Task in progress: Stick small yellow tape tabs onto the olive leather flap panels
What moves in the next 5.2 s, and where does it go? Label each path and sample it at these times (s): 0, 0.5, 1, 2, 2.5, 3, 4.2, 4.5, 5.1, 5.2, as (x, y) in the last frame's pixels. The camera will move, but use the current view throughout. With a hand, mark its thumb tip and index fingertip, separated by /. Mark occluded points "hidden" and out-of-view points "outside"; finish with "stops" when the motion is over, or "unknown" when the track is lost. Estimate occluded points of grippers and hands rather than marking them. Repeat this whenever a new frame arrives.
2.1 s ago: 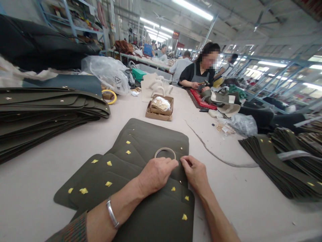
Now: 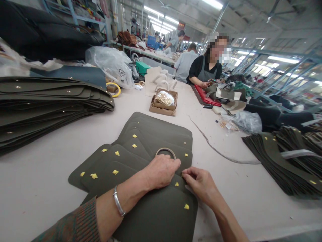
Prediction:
thin tape roll: (166, 156) (164, 157) (166, 155) (169, 150) (165, 143) (164, 142) (166, 147) (167, 147) (166, 148) (163, 145)
yellow tape tab: hidden hidden hidden hidden hidden hidden (177, 151) (178, 152) (184, 158) (183, 158)
left hand: (173, 169)/(174, 170) (174, 169)/(174, 169) (177, 167)/(177, 168) (177, 159)/(179, 159) (174, 151)/(174, 154) (170, 152)/(173, 153) (175, 155)/(180, 143) (174, 155)/(178, 153) (175, 155)/(174, 157) (173, 155)/(173, 157)
right hand: (186, 175)/(183, 178) (190, 177)/(188, 179) (186, 178)/(181, 178) (185, 161)/(181, 163) (188, 144)/(187, 147) (185, 142)/(184, 143) (183, 154)/(178, 151) (182, 155)/(178, 157) (185, 156)/(184, 159) (185, 158)/(184, 160)

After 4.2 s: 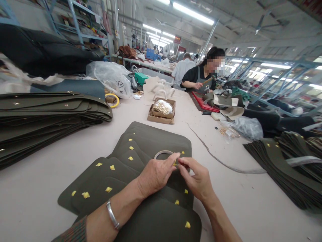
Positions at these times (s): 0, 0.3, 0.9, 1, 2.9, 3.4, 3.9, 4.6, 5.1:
thin tape roll: (165, 159) (166, 159) (164, 160) (162, 157) (163, 156) (160, 154) (158, 152) (159, 155) (162, 157)
yellow tape tab: (175, 164) (177, 165) (184, 171) (183, 171) (179, 185) stops
yellow tape tab: hidden hidden hidden hidden (182, 158) (173, 164) (175, 170) (179, 156) hidden
left hand: (174, 167)/(179, 155) (173, 168)/(177, 165) (173, 167)/(174, 170) stops
right hand: (182, 167)/(177, 164) (181, 168)/(177, 170) (184, 168)/(185, 171) (185, 170)/(184, 173) (184, 160)/(185, 152) (178, 169)/(180, 157) (173, 176)/(174, 170) (181, 157)/(183, 155) (181, 164)/(177, 160)

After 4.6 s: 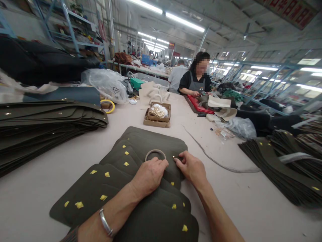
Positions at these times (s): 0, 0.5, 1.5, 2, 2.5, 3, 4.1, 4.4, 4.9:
thin tape roll: (155, 159) (158, 161) (158, 160) (156, 162) (156, 162) (156, 162) (161, 164) stops
yellow tape tab: hidden (167, 164) (165, 160) (169, 165) (165, 179) (169, 183) stops
left hand: (163, 167)/(164, 170) (167, 168)/(172, 155) (166, 166)/(167, 169) (165, 171)/(166, 173) (164, 172)/(166, 173) (165, 171)/(166, 173) (169, 172)/(174, 168) (170, 174)/(175, 160) (168, 172)/(171, 177)
right hand: (177, 160)/(180, 158) (177, 167)/(172, 163) (173, 161)/(173, 164) (175, 163)/(176, 165) (175, 177)/(174, 180) (179, 175)/(180, 173) (175, 176)/(176, 175) (177, 174)/(172, 171) (178, 174)/(174, 176)

